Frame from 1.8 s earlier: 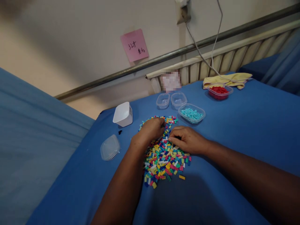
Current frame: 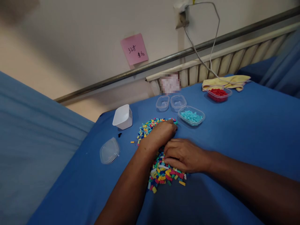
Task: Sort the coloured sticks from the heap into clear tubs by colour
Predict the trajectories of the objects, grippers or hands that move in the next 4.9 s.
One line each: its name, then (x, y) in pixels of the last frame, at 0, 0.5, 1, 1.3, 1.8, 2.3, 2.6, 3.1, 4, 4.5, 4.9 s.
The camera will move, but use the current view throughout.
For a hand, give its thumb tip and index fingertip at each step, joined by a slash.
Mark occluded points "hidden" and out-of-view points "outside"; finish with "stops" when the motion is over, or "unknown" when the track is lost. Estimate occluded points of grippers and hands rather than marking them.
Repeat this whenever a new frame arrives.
heap of coloured sticks: (164, 167) (164, 167) (164, 167) (164, 167) (164, 167) (164, 167) (164, 167) (164, 167) (164, 167) (164, 162) (163, 157)
left hand: (172, 130)/(173, 133) (176, 120)/(178, 120) (173, 115)/(177, 112) (170, 121)/(175, 119) (171, 124)/(175, 122) (173, 125)/(177, 122) (176, 127)/(178, 124) (174, 127)/(178, 128) (166, 124)/(170, 125) (165, 138)/(171, 135) (153, 140)/(161, 138)
right hand: (164, 162)/(167, 163) (164, 152)/(167, 154) (164, 151)/(168, 154) (165, 151)/(168, 153) (165, 150)/(168, 153) (165, 149)/(168, 153) (165, 149)/(167, 153) (164, 149)/(167, 153) (169, 137)/(168, 134) (172, 138)/(168, 138) (172, 142)/(168, 143)

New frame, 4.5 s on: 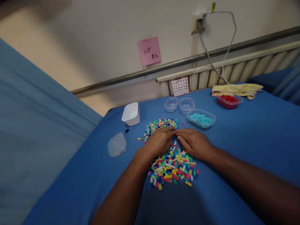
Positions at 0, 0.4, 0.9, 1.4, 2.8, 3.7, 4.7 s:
left hand: (172, 137)/(178, 135) (160, 138)/(168, 137) (145, 125)/(148, 122) (146, 125)/(149, 122) (146, 125)/(150, 122) (144, 125)/(147, 121) (146, 129)/(152, 127)
right hand: (179, 138)/(174, 137) (179, 141)/(175, 141) (181, 131)/(178, 124) (177, 131)/(176, 126) (200, 112)/(197, 112) (177, 129)/(171, 127) (172, 138)/(165, 141)

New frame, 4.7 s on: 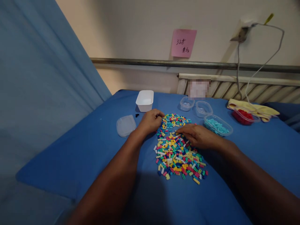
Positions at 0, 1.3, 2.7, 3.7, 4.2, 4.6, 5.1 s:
left hand: (159, 118)/(165, 117) (164, 133)/(163, 134) (170, 127)/(172, 130) (183, 134)/(184, 139) (201, 118)/(204, 120) (208, 109)/(213, 108) (154, 124)/(157, 123)
right hand: (185, 133)/(176, 134) (203, 140)/(197, 139) (203, 142)/(195, 141) (198, 160)/(190, 159) (196, 155)/(188, 154) (203, 149)/(195, 146) (191, 154)/(184, 139)

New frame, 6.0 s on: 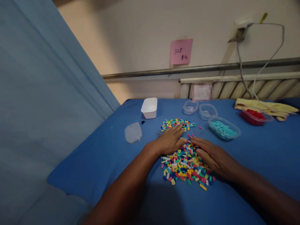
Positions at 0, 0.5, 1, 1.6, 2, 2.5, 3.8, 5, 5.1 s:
left hand: (189, 141)/(186, 130) (167, 138)/(173, 136) (179, 145)/(183, 147) (174, 136)/(177, 136) (173, 138)/(175, 140) (179, 132)/(183, 134) (183, 134)/(185, 138) (205, 131)/(206, 132) (203, 133)/(205, 135)
right hand: (197, 152)/(189, 142) (193, 149)/(187, 136) (187, 155)/(180, 141) (188, 147)/(182, 141) (193, 154)/(185, 148) (203, 144)/(198, 148) (200, 153)/(203, 161) (196, 154)/(201, 160) (196, 154)/(201, 160)

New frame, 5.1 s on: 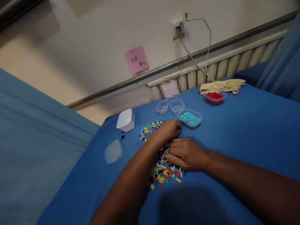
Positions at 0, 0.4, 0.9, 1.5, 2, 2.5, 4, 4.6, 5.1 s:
light blue stick: (180, 129) (181, 112) hidden hidden hidden hidden hidden hidden hidden
left hand: (177, 132)/(180, 132) (180, 115)/(181, 111) (140, 137)/(142, 137) (143, 140)/(148, 138) (143, 141)/(142, 139) (158, 130)/(157, 128) (169, 132)/(165, 123) (168, 142)/(167, 132) (157, 141)/(161, 136)
right hand: (166, 158)/(174, 161) (171, 149)/(177, 155) (173, 144)/(173, 148) (174, 145)/(174, 149) (174, 145)/(174, 149) (171, 141)/(174, 146) (172, 141)/(176, 147) (174, 139)/(175, 145) (173, 141)/(168, 136)

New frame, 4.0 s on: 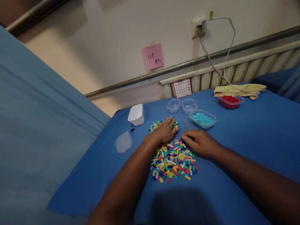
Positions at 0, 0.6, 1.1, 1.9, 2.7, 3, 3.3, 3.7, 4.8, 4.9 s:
left hand: (178, 129)/(174, 120) (178, 138)/(176, 129) (166, 137)/(169, 132) (149, 137)/(157, 134) (154, 142)/(162, 142) (146, 134)/(152, 133) (148, 132)/(153, 131) (160, 136)/(164, 134) (155, 136)/(159, 135) (156, 138)/(161, 137)
right hand: (182, 137)/(185, 144) (184, 136)/(185, 141) (183, 138)/(177, 133) (183, 143)/(180, 143) (183, 139)/(181, 139) (175, 130)/(172, 130) (175, 132)/(175, 133) (176, 129)/(175, 130) (176, 133)/(174, 136) (175, 134)/(174, 137)

